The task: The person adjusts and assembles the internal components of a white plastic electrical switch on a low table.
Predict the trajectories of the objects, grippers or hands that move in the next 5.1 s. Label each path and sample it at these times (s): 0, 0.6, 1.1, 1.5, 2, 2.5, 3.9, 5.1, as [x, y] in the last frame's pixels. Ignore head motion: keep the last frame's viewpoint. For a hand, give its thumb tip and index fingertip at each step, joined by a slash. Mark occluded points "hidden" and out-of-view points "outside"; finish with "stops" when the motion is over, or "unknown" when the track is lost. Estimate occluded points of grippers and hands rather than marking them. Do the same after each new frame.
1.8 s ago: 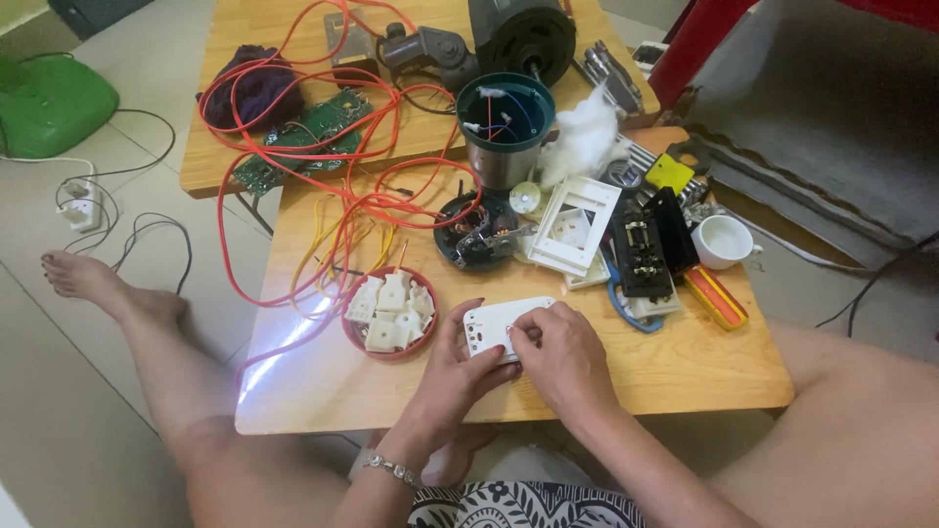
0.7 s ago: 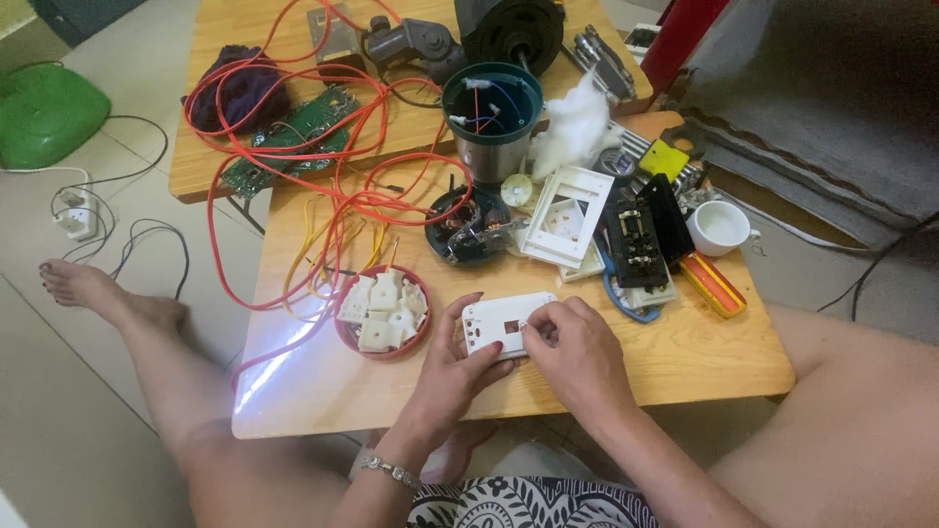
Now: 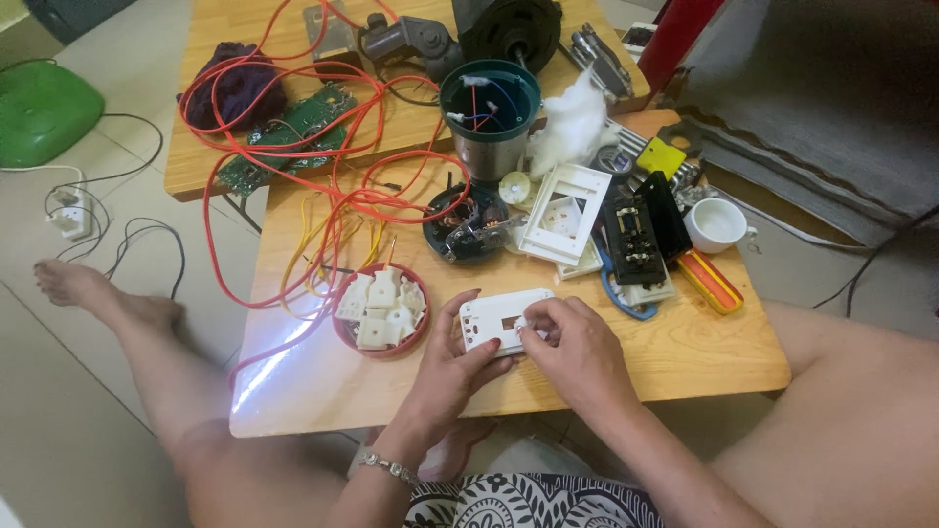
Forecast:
right hand: [529, 335]/[532, 321] [526, 335]/[524, 325] [528, 340]/[524, 329] [533, 350]/[530, 339] [546, 353]/[544, 337] [520, 361]/[519, 347] [564, 336]/[560, 329] [479, 317]/[482, 310]

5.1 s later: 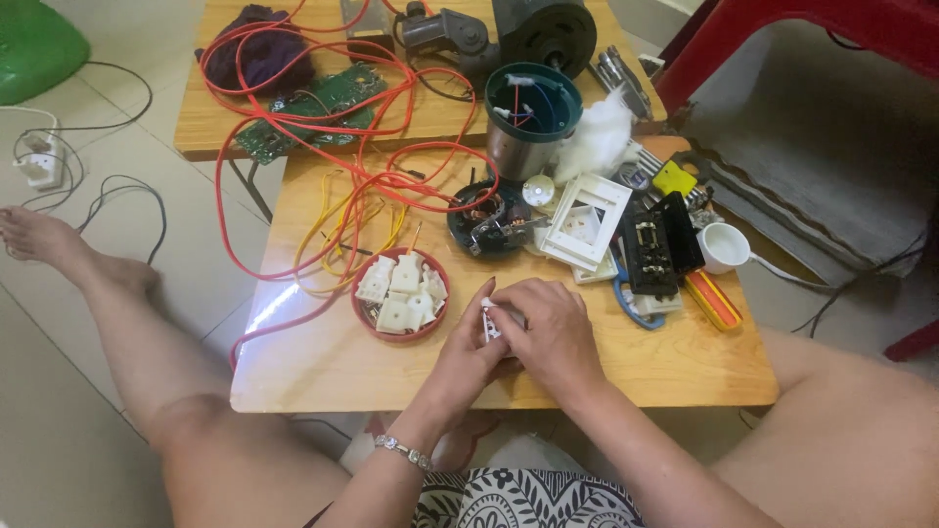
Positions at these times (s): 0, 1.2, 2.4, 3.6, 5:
white plastic switch plate: [506, 326] [528, 324] [520, 338] [531, 354] [527, 335]
left hand: [511, 336]/[483, 282] [516, 335]/[497, 287] [507, 333]/[516, 301] [505, 337]/[513, 309] [513, 343]/[511, 317]
right hand: [490, 311]/[491, 305] [561, 304]/[561, 296] [531, 296]/[526, 285] [518, 309]/[517, 305] [517, 306]/[513, 300]

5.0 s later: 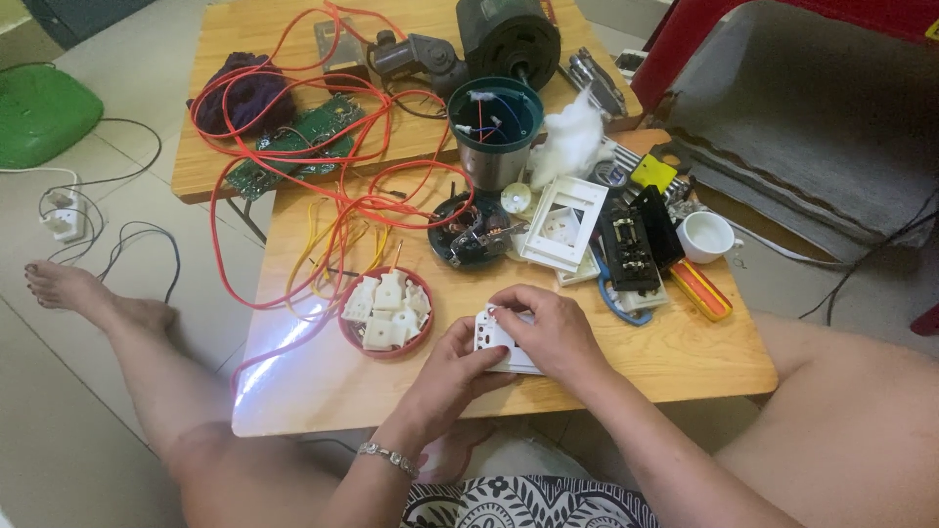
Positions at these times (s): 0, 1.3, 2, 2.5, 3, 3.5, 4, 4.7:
left hand: [499, 351]/[499, 325] [487, 340]/[486, 311] [497, 340]/[493, 306] [497, 340]/[491, 303] [496, 343]/[489, 306] [490, 341]/[495, 310] [458, 313]/[495, 311] [462, 318]/[490, 306]
right hand: [500, 314]/[498, 308] [540, 312]/[539, 304] [556, 304]/[558, 302] [544, 307]/[545, 307] [500, 316]/[502, 315] [483, 326]/[486, 323] [483, 331]/[486, 328] [487, 351]/[494, 356]

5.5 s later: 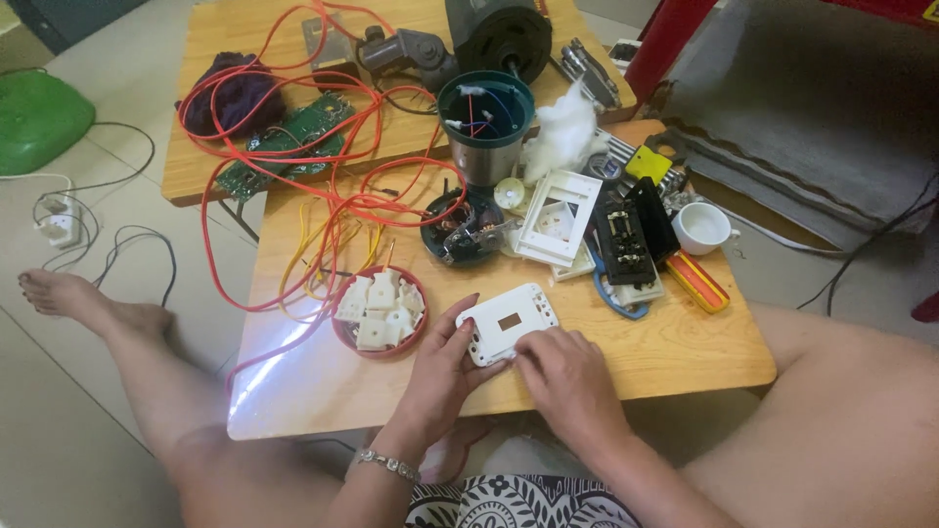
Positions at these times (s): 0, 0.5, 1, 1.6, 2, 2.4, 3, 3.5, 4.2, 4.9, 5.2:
white plastic switch plate: [508, 323] [510, 321] [515, 328] [510, 324] [510, 349] [512, 352] [515, 342] [515, 350] stops
left hand: [467, 325]/[478, 297] [474, 328]/[484, 302] [495, 331]/[499, 312] [495, 335]/[501, 309] [497, 331]/[498, 317] [506, 339]/[500, 308] [507, 333]/[502, 307] [508, 337]/[503, 309] [497, 351]/[505, 319] [502, 352]/[509, 319] [499, 352]/[495, 307]
right hand: [521, 361]/[523, 353] [564, 332]/[565, 321] [553, 313]/[553, 304] [534, 286]/[527, 278] [517, 301]/[503, 296] [495, 310]/[492, 302] [523, 300]/[519, 297] [496, 302]/[494, 297] [502, 310]/[502, 308] [511, 311]/[512, 307] [510, 316]/[518, 318]

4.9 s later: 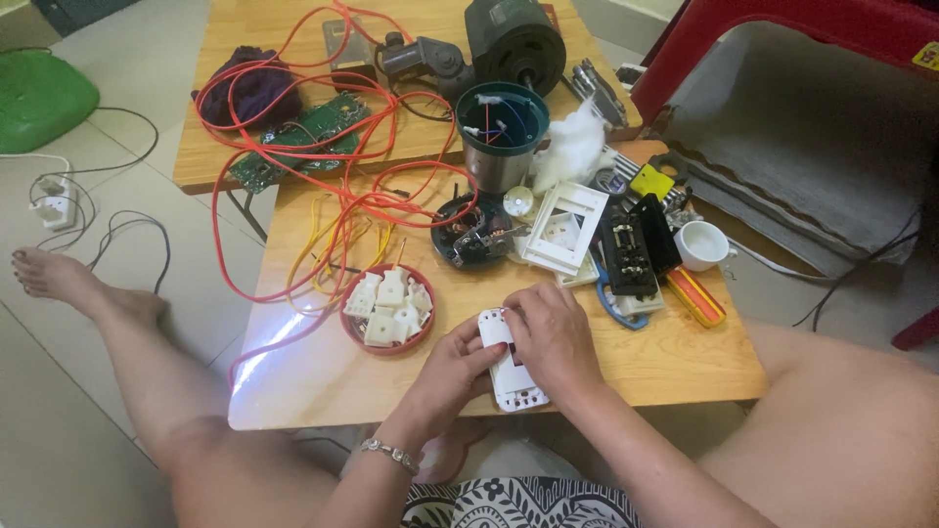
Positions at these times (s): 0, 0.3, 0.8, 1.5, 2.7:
right hand: [510, 313]/[510, 310] [508, 318]/[515, 320] [516, 310]/[521, 313] [497, 305]/[501, 305] [494, 317]/[492, 313]

